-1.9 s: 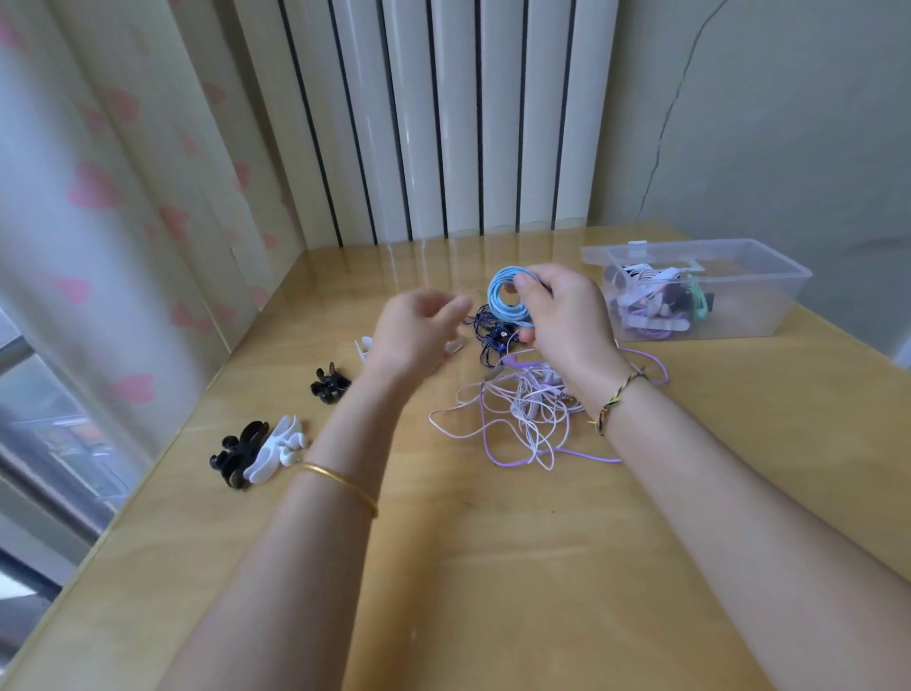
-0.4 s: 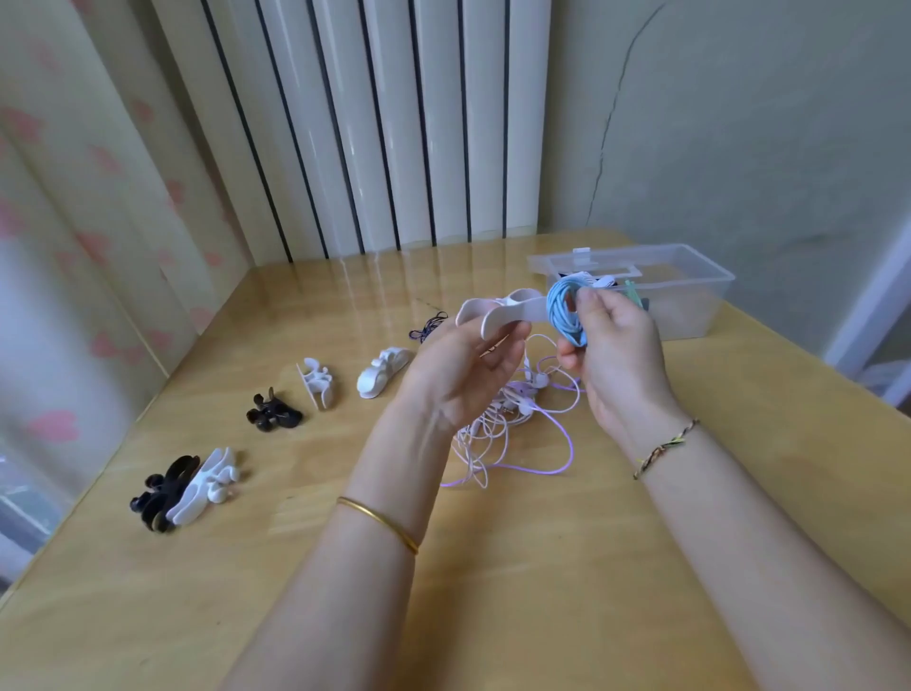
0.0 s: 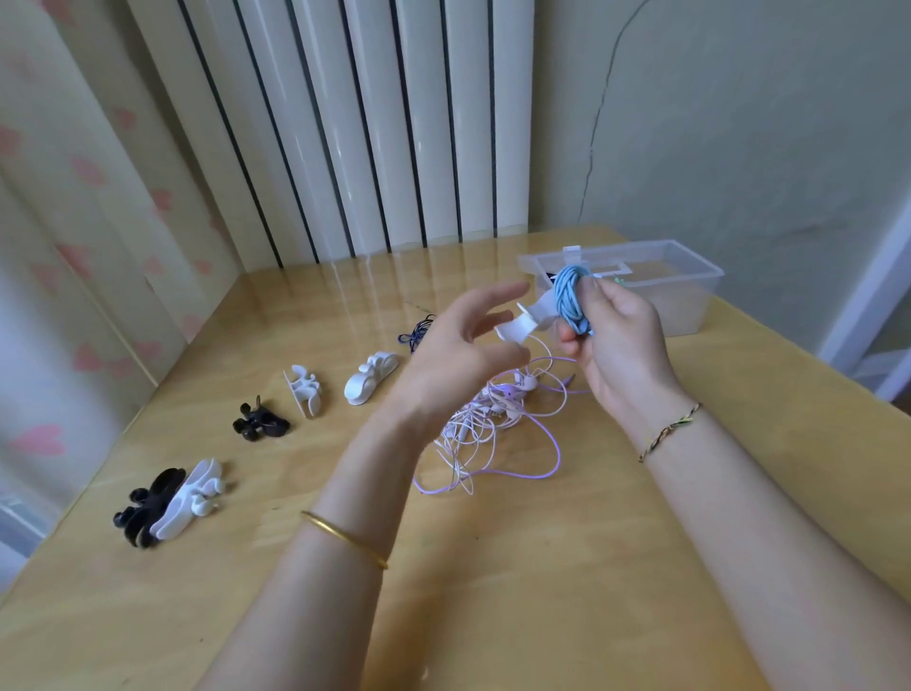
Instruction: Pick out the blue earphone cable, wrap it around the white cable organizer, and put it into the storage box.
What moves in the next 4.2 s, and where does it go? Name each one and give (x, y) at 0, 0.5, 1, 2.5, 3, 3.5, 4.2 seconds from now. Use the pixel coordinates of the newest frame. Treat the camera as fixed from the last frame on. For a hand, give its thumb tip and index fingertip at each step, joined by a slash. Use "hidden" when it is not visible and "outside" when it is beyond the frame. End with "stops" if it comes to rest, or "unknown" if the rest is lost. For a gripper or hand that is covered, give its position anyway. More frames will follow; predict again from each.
coiled blue earphone cable: (571, 299) (549, 317) (553, 315) (559, 323) (558, 321) (551, 322) (536, 329)
white cable organizer: (530, 319) (514, 346) (515, 333) (530, 323) (527, 333) (521, 330) (536, 333)
left hand: (526, 355)/(533, 286) (525, 364)/(545, 333) (537, 355)/(507, 328) (542, 344)/(532, 312) (536, 343)/(536, 329) (526, 335)/(533, 317) (526, 335)/(539, 317)
right hand: (582, 280)/(566, 299) (554, 297)/(538, 314) (555, 291)/(541, 309) (558, 300)/(540, 306) (563, 297)/(544, 304) (556, 302)/(539, 305) (546, 311)/(534, 303)

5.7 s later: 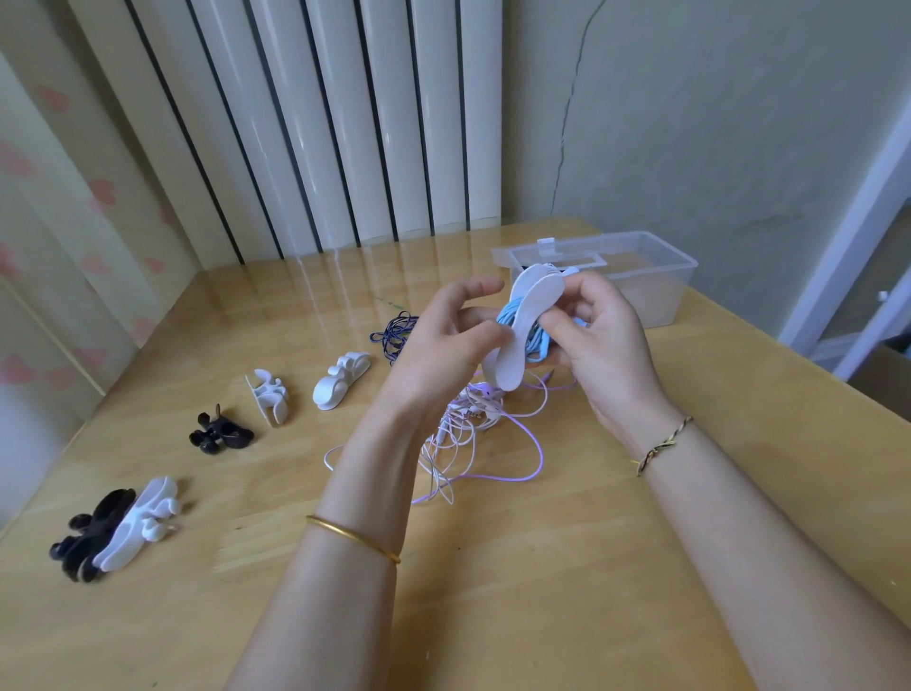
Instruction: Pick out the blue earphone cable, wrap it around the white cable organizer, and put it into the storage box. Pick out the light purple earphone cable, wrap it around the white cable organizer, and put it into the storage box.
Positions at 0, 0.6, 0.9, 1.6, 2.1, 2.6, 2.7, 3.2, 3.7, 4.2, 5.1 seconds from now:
coiled blue earphone cable: (528, 325) (500, 328) (494, 324) (530, 276) (605, 227) hidden hidden hidden (646, 298) stops
white cable organizer: (521, 323) (480, 326) (476, 321) (512, 272) (597, 226) (617, 251) (613, 255) (621, 268) (633, 287) stops
light purple earphone cable: (504, 427) (504, 427) (504, 427) (504, 427) (504, 427) (504, 427) (504, 427) (504, 427) (504, 427) (457, 411) (480, 388)
tangled white and pale pink earphones: (457, 429) (457, 429) (457, 429) (457, 429) (457, 429) (457, 429) (457, 429) (457, 429) (457, 429) (428, 429) (436, 394)
left hand: (509, 333)/(507, 285) (477, 307)/(479, 299) (467, 299)/(466, 296) (500, 268)/(488, 267) (582, 218)/(560, 226) (544, 262)/(550, 237) (541, 263)/(548, 238) (489, 281)/(503, 258) (465, 391)/(456, 347) (394, 383)/(381, 400) (433, 297)/(440, 275)
right hand: (537, 309)/(540, 301) (523, 317)/(518, 306) (528, 313)/(520, 307) (542, 285)/(537, 288) (595, 242)/(594, 232) (632, 246)/(627, 243) (631, 249)/(621, 249) (597, 253)/(566, 258) (550, 369)/(533, 365) (449, 345)/(451, 347) (498, 345)/(484, 314)

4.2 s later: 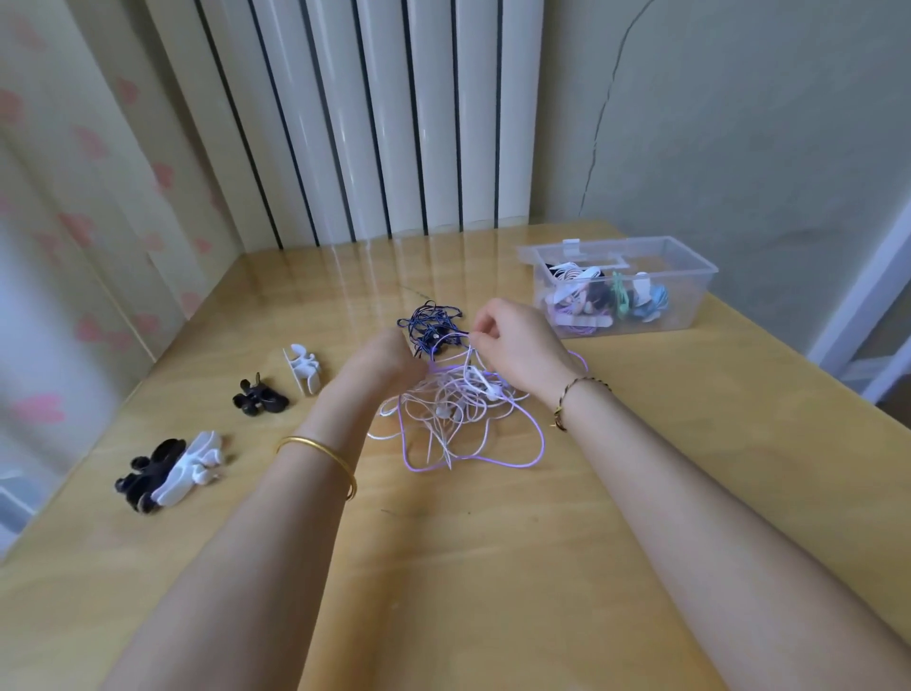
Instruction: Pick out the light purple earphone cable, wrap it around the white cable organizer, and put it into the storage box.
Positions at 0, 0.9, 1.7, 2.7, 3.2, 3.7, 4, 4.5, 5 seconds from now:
light purple earphone cable: (474, 399) (497, 379) (524, 360) (519, 366) (554, 365) (557, 371) (548, 379) (552, 364) (554, 365)
tangled white and pale pink earphones: (448, 402) (458, 366) (455, 398) (463, 372) (478, 384) (489, 351) (490, 343) (486, 337) (485, 334)
left hand: (418, 364)/(405, 378) (459, 285)/(468, 265) (492, 377)/(472, 362) (449, 330)/(463, 323) (493, 351)/(492, 348) (453, 320)/(481, 301) (448, 305)/(470, 288) (443, 305)/(445, 302) (404, 318)/(431, 308)
right hand: (471, 332)/(473, 334) (516, 334)/(506, 305) (549, 257)/(553, 231) (534, 290)/(524, 306) (575, 246)/(568, 258) (593, 277)/(601, 274) (539, 325)/(534, 328) (558, 281)/(548, 284) (606, 276)/(604, 281)

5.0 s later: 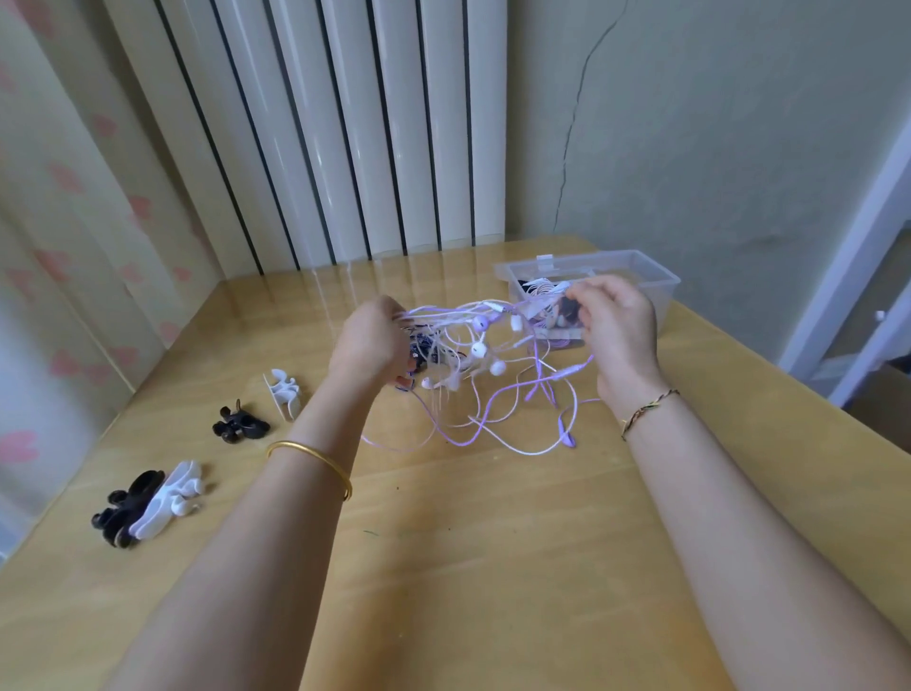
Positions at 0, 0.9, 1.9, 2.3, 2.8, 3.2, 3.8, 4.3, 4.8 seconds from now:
light purple earphone cable: (534, 378) (546, 389) (536, 395) (535, 393) (539, 388) (557, 433) (561, 442) (587, 407) (581, 400)
tangled white and pale pink earphones: (455, 353) (467, 380) (464, 383) (469, 385) (469, 389) (440, 363) (427, 340) (463, 351) (486, 392)
left hand: (382, 339)/(408, 329) (463, 331)/(476, 325) (487, 334)/(487, 330) (488, 328)/(488, 332) (470, 327)/(490, 326) (399, 291)/(415, 292) (399, 263)/(410, 263) (411, 340)/(419, 335) (511, 350)/(519, 331)
right hand: (573, 292)/(570, 297) (582, 295)/(582, 291) (508, 318)/(508, 316) (512, 304)/(518, 313) (533, 277)/(528, 310) (583, 386)/(611, 397) (479, 401)/(475, 397) (542, 281)/(538, 287) (530, 246)/(519, 253)

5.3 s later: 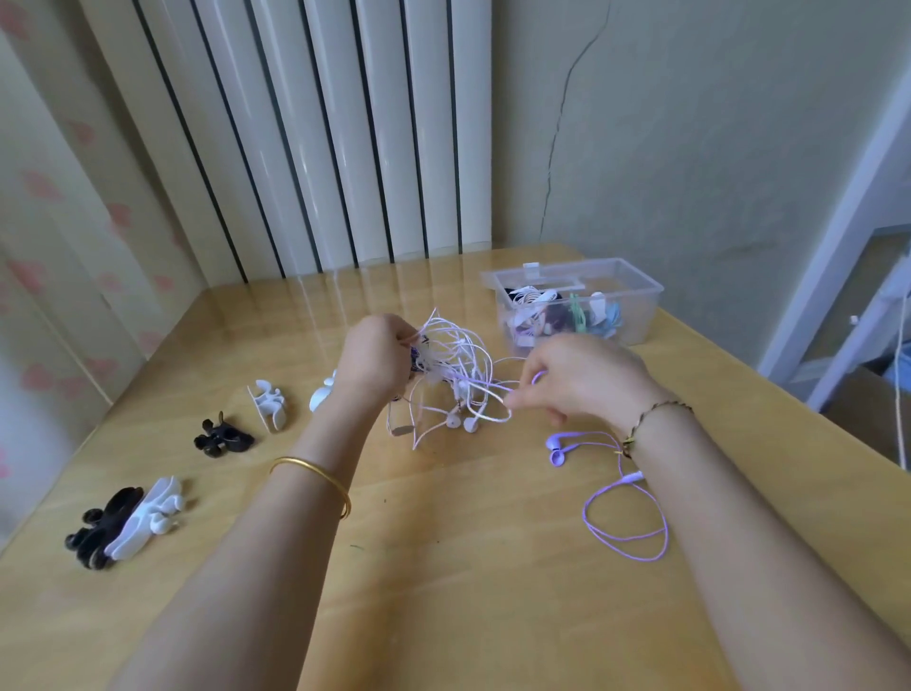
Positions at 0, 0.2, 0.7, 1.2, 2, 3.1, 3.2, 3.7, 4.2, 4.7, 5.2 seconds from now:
light purple earphone cable: (602, 464) (595, 455) (557, 416) (569, 426) (563, 428) (539, 395) (543, 398) (594, 426) (595, 431) (579, 438) (562, 438)
tangled white and pale pink earphones: (454, 376) (445, 370) (444, 399) (424, 397) (428, 405) (451, 411) (442, 406) (458, 414) stops
left hand: (390, 347)/(415, 344) (375, 352)/(395, 353) (455, 359)/(475, 356) (441, 353)/(441, 344) (420, 353)/(429, 334) (447, 365)/(450, 365) (428, 366)/(437, 363) (495, 348)/(523, 327) (540, 348)/(546, 359) (501, 344)/(518, 356) (481, 339)/(497, 322)
right hand: (503, 397)/(530, 399) (485, 337)/(487, 349) (490, 264)/(478, 279) (479, 353)/(520, 334) (464, 367)/(479, 359) (495, 301)/(488, 308) (507, 297)/(501, 304) (573, 300)/(557, 305) (554, 324)/(544, 329) (507, 341)/(508, 330) (508, 333)/(488, 344)

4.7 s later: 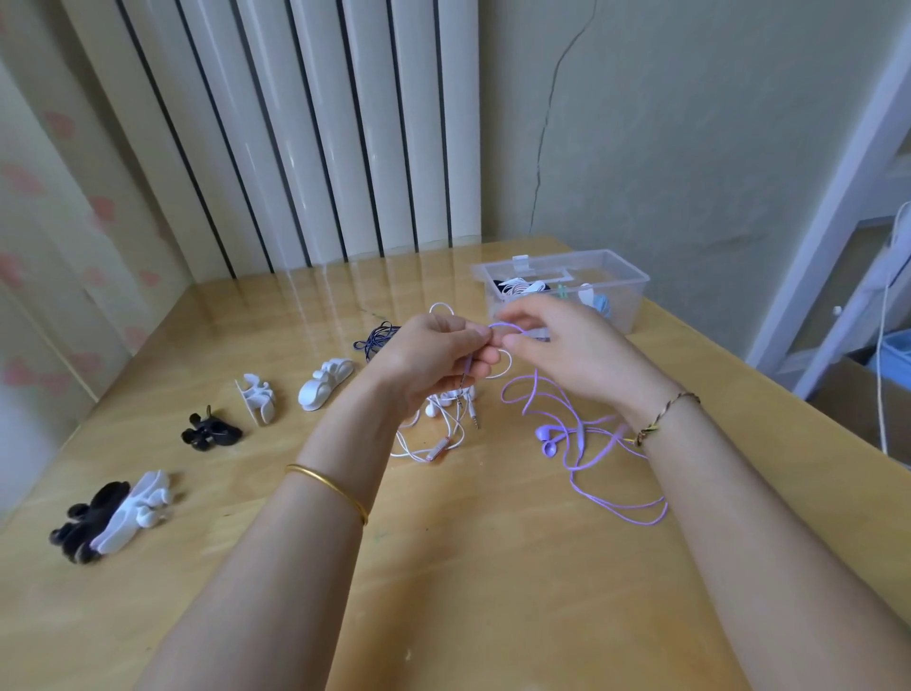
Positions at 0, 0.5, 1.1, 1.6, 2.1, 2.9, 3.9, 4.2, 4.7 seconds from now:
light purple earphone cable: (565, 425) (548, 425) (560, 430) (548, 421) (546, 435) (548, 434) (548, 433) (534, 425) (547, 433)
left hand: (488, 333)/(504, 345) (468, 328)/(483, 311) (461, 335)/(474, 323) (469, 333)/(500, 334) (438, 305)/(443, 290) (453, 313)/(467, 301) (445, 305)/(457, 297) (468, 321)/(486, 334) (448, 295)/(461, 287)
right hand: (494, 331)/(495, 320) (495, 323)/(475, 333) (478, 331)/(471, 347) (494, 298)/(492, 312) (456, 362)/(474, 395) (474, 349)/(470, 371) (465, 364)/(462, 389) (485, 328)/(484, 350) (468, 354)/(472, 381)

